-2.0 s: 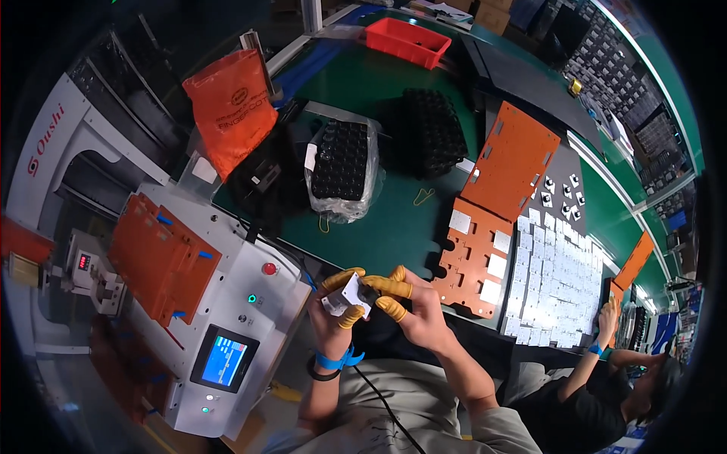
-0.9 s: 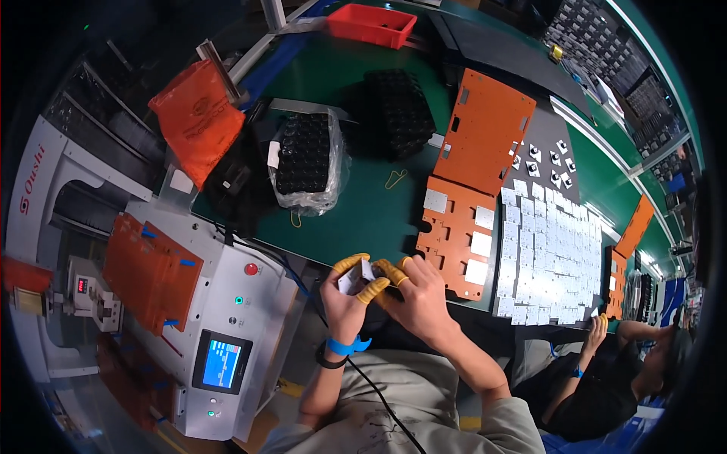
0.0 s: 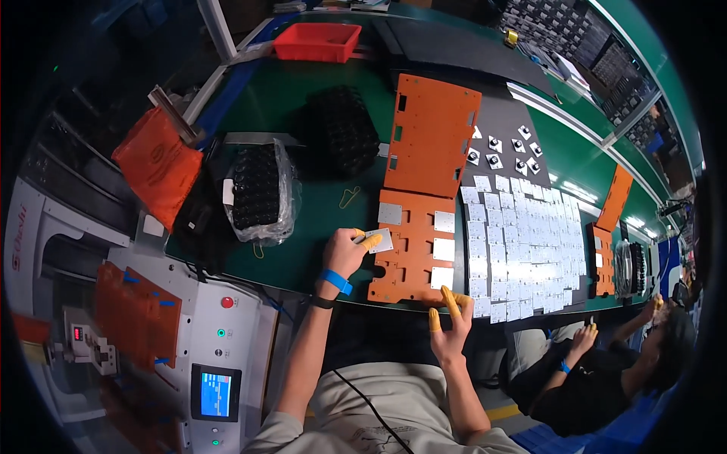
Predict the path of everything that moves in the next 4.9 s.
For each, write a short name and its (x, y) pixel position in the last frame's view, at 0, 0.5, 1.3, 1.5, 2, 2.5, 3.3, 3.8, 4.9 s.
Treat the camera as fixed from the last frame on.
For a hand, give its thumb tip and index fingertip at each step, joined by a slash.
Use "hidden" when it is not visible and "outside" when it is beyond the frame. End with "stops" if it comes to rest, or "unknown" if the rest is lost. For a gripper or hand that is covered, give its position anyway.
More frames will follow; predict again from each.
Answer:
white square plate: hidden hidden (274, 308) (268, 314) (247, 301) (262, 316) (290, 316) (308, 311) (365, 287)
small black plastic part: hidden hidden hidden hidden (244, 283) (276, 306) (302, 312) (319, 308) hidden
left hand: (376, 235)/(364, 238) (382, 237)/(367, 239) (258, 297)/(279, 283) (256, 304)/(266, 287) (241, 311)/(241, 274) (279, 332)/(248, 297) (311, 327)/(279, 296) (314, 319)/(301, 288) (354, 277)/(358, 285)
right hand: (431, 311)/(444, 288) (422, 306)/(432, 283) (281, 233)/(280, 217) (246, 191)/(259, 180) (248, 292)/(249, 275) (286, 313)/(274, 295) (314, 321)/(310, 306) (338, 318)/(331, 304) (370, 307)/(373, 285)

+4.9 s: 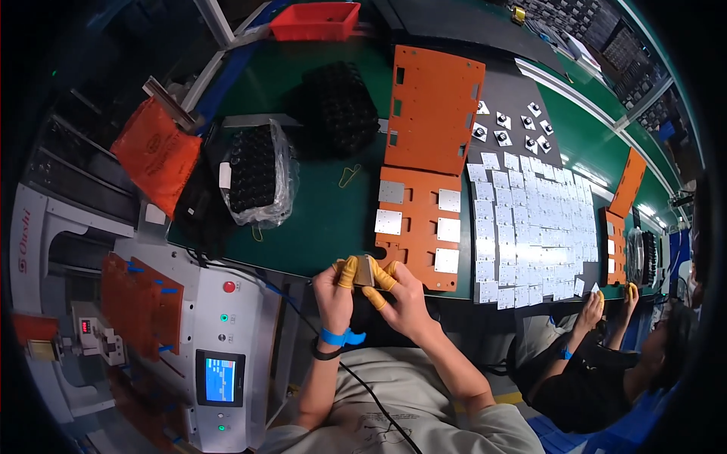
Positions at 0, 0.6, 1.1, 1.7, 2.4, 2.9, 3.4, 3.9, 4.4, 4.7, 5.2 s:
orange hinged fixture: (425, 170) (425, 170) (418, 199) (412, 230) (394, 168) (290, 201) (135, 273) (128, 296) stops
orange hinged fixture: (136, 306) (136, 306) (136, 306) (136, 306) (130, 303) (111, 304) (197, 428) (214, 448) (214, 430) (218, 429) (231, 406)
white square plate: (363, 270) (384, 255) (384, 252) hidden hidden hidden hidden hidden hidden hidden hidden
left hand: (352, 260)/(357, 268) (373, 251)/(365, 255) (381, 287)/(364, 267) (387, 284)/(366, 267) (149, 311)/(174, 302) (108, 305)/(117, 302) outside/(220, 446) outside outside/(236, 445) outside/(240, 446) (265, 451)/(247, 430)
right hand: (369, 291)/(372, 268) (425, 272)/(427, 253) (477, 140)/(476, 137) (440, 306)/(413, 306) (478, 222)/(458, 190) (392, 219)/(364, 187) (144, 265)/(139, 246) (136, 289)/(134, 288) (131, 292)/(142, 304) (157, 307)/(159, 312) (233, 305)/(236, 299)

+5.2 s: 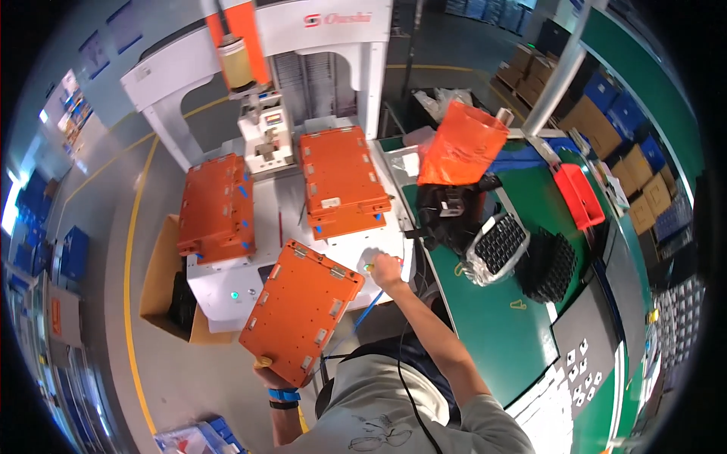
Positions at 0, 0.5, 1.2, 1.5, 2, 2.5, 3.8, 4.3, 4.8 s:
orange hinged fixture: (301, 311) (461, 324) (527, 362) (527, 367) (546, 370) (542, 346) (549, 346) stops
square plate with black knob: hidden hidden hidden hidden (539, 371) (539, 371) (594, 349) hidden hidden
square plate with black knob: hidden hidden hidden hidden (535, 341) (535, 341) (545, 340) (533, 372) (575, 377)
left hand: (264, 357)/(269, 329) (397, 322)/(420, 307) (477, 349)/(487, 344) (470, 360)/(479, 344) (469, 363)/(477, 345) (473, 363)/(482, 348) (529, 332)/(533, 327) (522, 380)/(515, 388) (525, 355)/(516, 369)
right hand: (368, 265)/(374, 265) (424, 337)/(428, 334) (490, 383)/(515, 364) (482, 385)/(508, 369) (566, 365)/(583, 362) (564, 359)/(572, 362) (591, 346)/(589, 349) (531, 383)/(540, 379) (569, 387)/(570, 384)

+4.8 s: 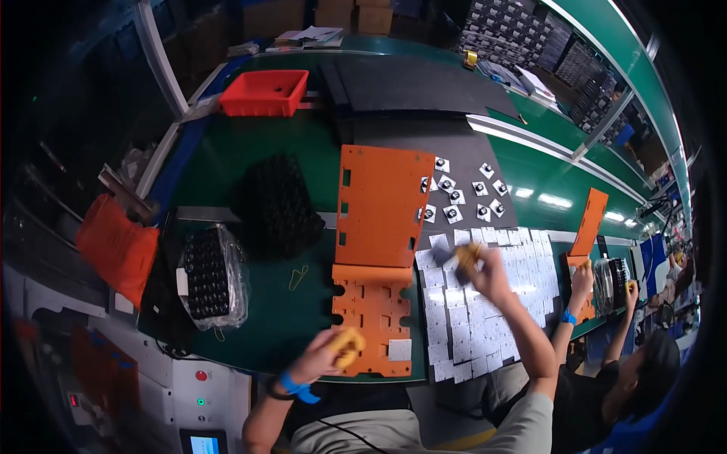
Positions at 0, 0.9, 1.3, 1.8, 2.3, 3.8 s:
square plate with black knob: hidden (341, 350) (341, 351) (342, 349) (342, 353) (376, 319)
left hand: (349, 329)/(363, 347) (338, 347)/(325, 348) (335, 345)/(321, 350) (336, 345)/(325, 344) (334, 348)/(326, 350) (370, 327)/(365, 333)
right hand: (459, 257)/(455, 254) (428, 316)/(438, 323) (402, 354)/(411, 358) (400, 350)/(411, 351) (404, 345)/(414, 350) (398, 285)/(403, 276)

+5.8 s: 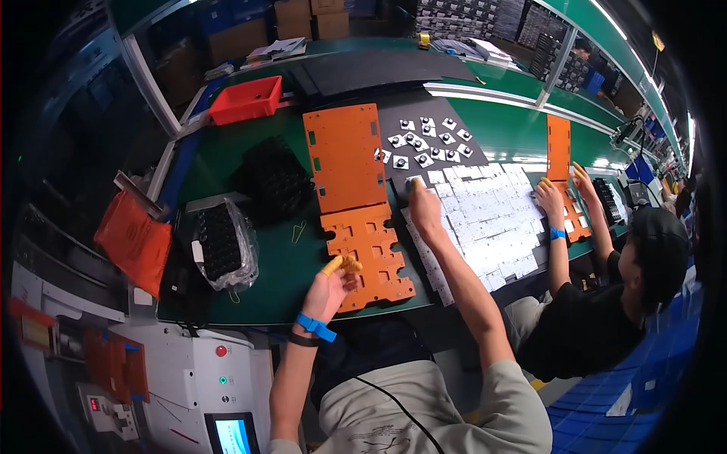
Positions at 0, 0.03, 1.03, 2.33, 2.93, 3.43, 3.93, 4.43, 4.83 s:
bunch of white square plates: (413, 182) (413, 182) (368, 244) (367, 248) (371, 248) (378, 249) (362, 253) (367, 243) (337, 256)
left hand: (333, 258)/(350, 259) (331, 254)/(348, 256) (354, 217)/(377, 217) (355, 223)/(374, 221) (356, 220)/(376, 224) (367, 220)/(389, 223) (352, 221)/(367, 228) (360, 220)/(379, 220) (297, 267)/(291, 265)
right hand: (411, 193)/(411, 189) (415, 189)/(415, 185) (391, 237)/(385, 221) (422, 244)/(422, 235) (409, 242)/(427, 220) (408, 228)/(405, 216) (408, 226)/(419, 210) (378, 257)/(371, 240) (382, 288)/(370, 276)

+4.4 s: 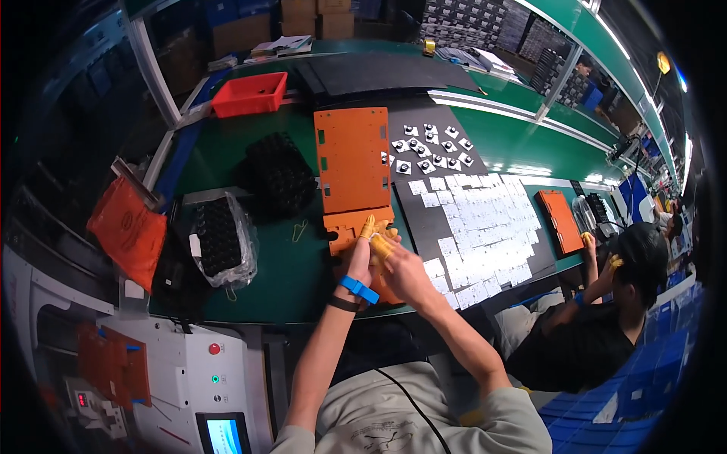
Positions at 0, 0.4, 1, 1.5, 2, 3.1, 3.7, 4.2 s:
orange hinged fixture: hidden hidden outside outside outside (291, 277) (490, 200) (529, 220)
bunch of white square plates: (374, 244) (343, 256) (297, 272) stops
left hand: (369, 221)/(387, 223) (302, 264)/(295, 262) (212, 344)/(198, 336) outside outside (287, 331)/(276, 312) (386, 267)/(384, 243) (448, 266)/(451, 247)
right hand: (385, 258)/(379, 241) (389, 290)/(379, 277) (395, 276)/(386, 265) (389, 267)/(380, 256) (385, 269)/(374, 260) (307, 340)/(306, 311) (450, 301)/(438, 265) (474, 284)/(483, 262)

